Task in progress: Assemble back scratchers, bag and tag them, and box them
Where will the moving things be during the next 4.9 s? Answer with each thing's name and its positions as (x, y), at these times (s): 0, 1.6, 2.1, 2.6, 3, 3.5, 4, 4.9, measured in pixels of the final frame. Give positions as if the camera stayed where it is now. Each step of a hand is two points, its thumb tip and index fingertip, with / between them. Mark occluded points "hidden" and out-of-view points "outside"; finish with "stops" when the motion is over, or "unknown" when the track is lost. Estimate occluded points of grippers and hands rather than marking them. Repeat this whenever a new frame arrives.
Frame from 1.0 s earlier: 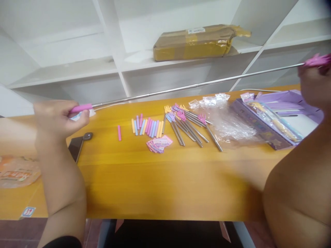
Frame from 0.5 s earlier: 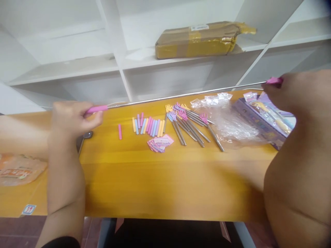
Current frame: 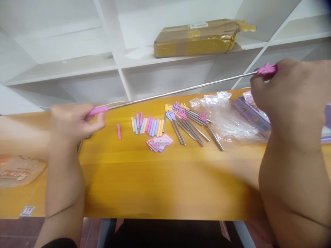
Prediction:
pink-handled telescopic back scratcher: (181, 90) (145, 106) (145, 108) (147, 108) (149, 106) (159, 108) (172, 110) (170, 138)
clear plastic bag: hidden hidden hidden hidden (213, 67) (166, 103) (165, 138) (90, 109)
left hand: (99, 113)/(87, 122) (130, 117)/(119, 129) (132, 118)/(120, 129) (133, 119)/(124, 128) (140, 121)/(150, 120) (167, 143)/(168, 145) (167, 139)/(168, 143) (104, 97)/(99, 114)
right hand: (260, 74)/(270, 79) (224, 102)/(237, 110) (227, 104)/(235, 109) (250, 96)/(249, 96) (227, 92)/(224, 93) (172, 120)/(174, 127) (163, 120)/(161, 128) (178, 145)/(182, 146)

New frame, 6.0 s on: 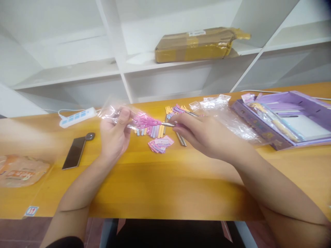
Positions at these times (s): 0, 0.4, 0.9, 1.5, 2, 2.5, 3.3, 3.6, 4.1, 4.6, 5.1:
pink-handled telescopic back scratcher: (168, 125) (169, 120) (172, 123) (167, 130) (169, 131) (162, 126) (153, 122) (150, 122) (143, 118) (143, 110) (136, 107)
clear plastic bag: (119, 115) (124, 110) (130, 111) (135, 115) (137, 117) (133, 107) (134, 108) (126, 105) (128, 106) (139, 103) (134, 105)
left hand: (129, 109)/(130, 115) (135, 112)/(131, 111) (143, 116)/(137, 114) (150, 124)/(142, 116) (148, 123)/(141, 115) (137, 113)/(132, 107) (147, 117)/(143, 116) (144, 114)/(137, 112) (145, 115)/(140, 115) (162, 132)/(158, 129) (156, 126)/(152, 124)
right hand: (176, 129)/(171, 124) (180, 125)/(177, 116) (182, 127)/(180, 117) (170, 132)/(168, 134) (173, 124)/(177, 132) (181, 139)/(186, 145) (168, 140)/(174, 147) (169, 145)/(166, 141) (170, 144)/(177, 143) (165, 140)/(177, 138) (174, 146)/(170, 139)

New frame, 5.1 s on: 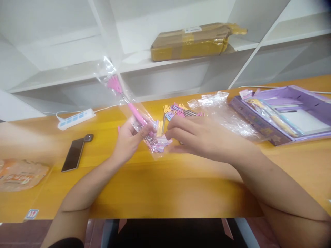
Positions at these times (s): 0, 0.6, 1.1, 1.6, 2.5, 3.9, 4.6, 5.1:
pink-handled telescopic back scratcher: (131, 107) (144, 113) (139, 110) (158, 143) (164, 156) (158, 171) (172, 201) (173, 201)
clear plastic bag: (129, 105) (140, 108) (133, 105) (155, 136) (162, 150) (157, 169) (173, 200) (173, 201)
left hand: (152, 126)/(149, 124) (152, 129)/(155, 128) (164, 138)/(157, 129) (169, 162)/(167, 155) (171, 178)/(171, 170) (145, 139)/(146, 138) (162, 164)/(165, 157) (162, 163)/(166, 155)
right hand: (171, 146)/(167, 138) (167, 137)/(172, 139) (166, 132)/(170, 134) (166, 158)/(170, 164) (171, 177)/(170, 180) (170, 179)/(172, 182) (169, 149)/(165, 147) (168, 148)/(167, 143)

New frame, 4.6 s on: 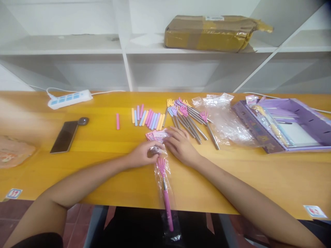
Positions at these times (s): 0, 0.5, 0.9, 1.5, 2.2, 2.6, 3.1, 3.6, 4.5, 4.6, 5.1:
small pink paper tag: hidden hidden (166, 137) (168, 138) (170, 139) (168, 143) (166, 158) (168, 151) (171, 141) stops
left hand: (159, 157)/(164, 150) (159, 156)/(165, 149) (160, 157)/(165, 148) (160, 157)/(165, 148) (159, 157)/(165, 148) (158, 154)/(165, 147) (160, 154)/(164, 147) (161, 159)/(166, 142) (161, 158)/(166, 146) stops
right hand: (167, 143)/(164, 141) (167, 142)/(167, 137) (167, 140)/(167, 134) (167, 141)/(166, 135) (169, 142)/(167, 134) (173, 146)/(170, 145) (170, 158)/(165, 156) (173, 151)/(170, 150) (177, 142)/(177, 143) (176, 143)/(176, 143) (175, 143)/(179, 143)

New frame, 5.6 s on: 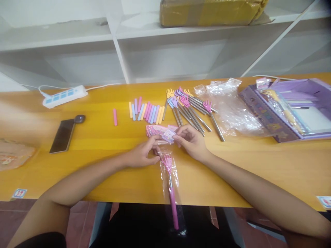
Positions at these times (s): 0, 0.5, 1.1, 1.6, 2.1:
small pink paper tag: (169, 136) (164, 145) (164, 147) (165, 146) (162, 150)
left hand: (161, 159)/(165, 139) (161, 159)/(167, 141) (161, 161)/(168, 141) (163, 157)/(164, 138) (164, 158)/(165, 151)
right hand: (174, 137)/(179, 136) (172, 144)/(168, 142) (170, 145)/(169, 133) (171, 144)/(170, 144) (168, 154)/(165, 153)

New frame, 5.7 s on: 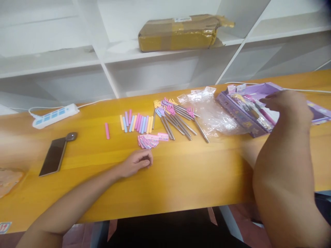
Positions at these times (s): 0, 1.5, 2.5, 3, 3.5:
pink handle sleeve: (107, 131) (107, 127) (147, 153) (143, 151) (143, 147)
pink-claw metal scratcher rod: (198, 125) (201, 118) (178, 144) (176, 146) (175, 138)
left hand: (151, 161)/(150, 165) (110, 131)/(108, 124) (145, 154)/(148, 156) (142, 154)/(148, 152) (143, 149)/(148, 147)
right hand: (263, 98)/(263, 98) (195, 113)/(204, 118) (178, 136)/(178, 142) (177, 137)/(174, 145) (197, 124)/(189, 131)

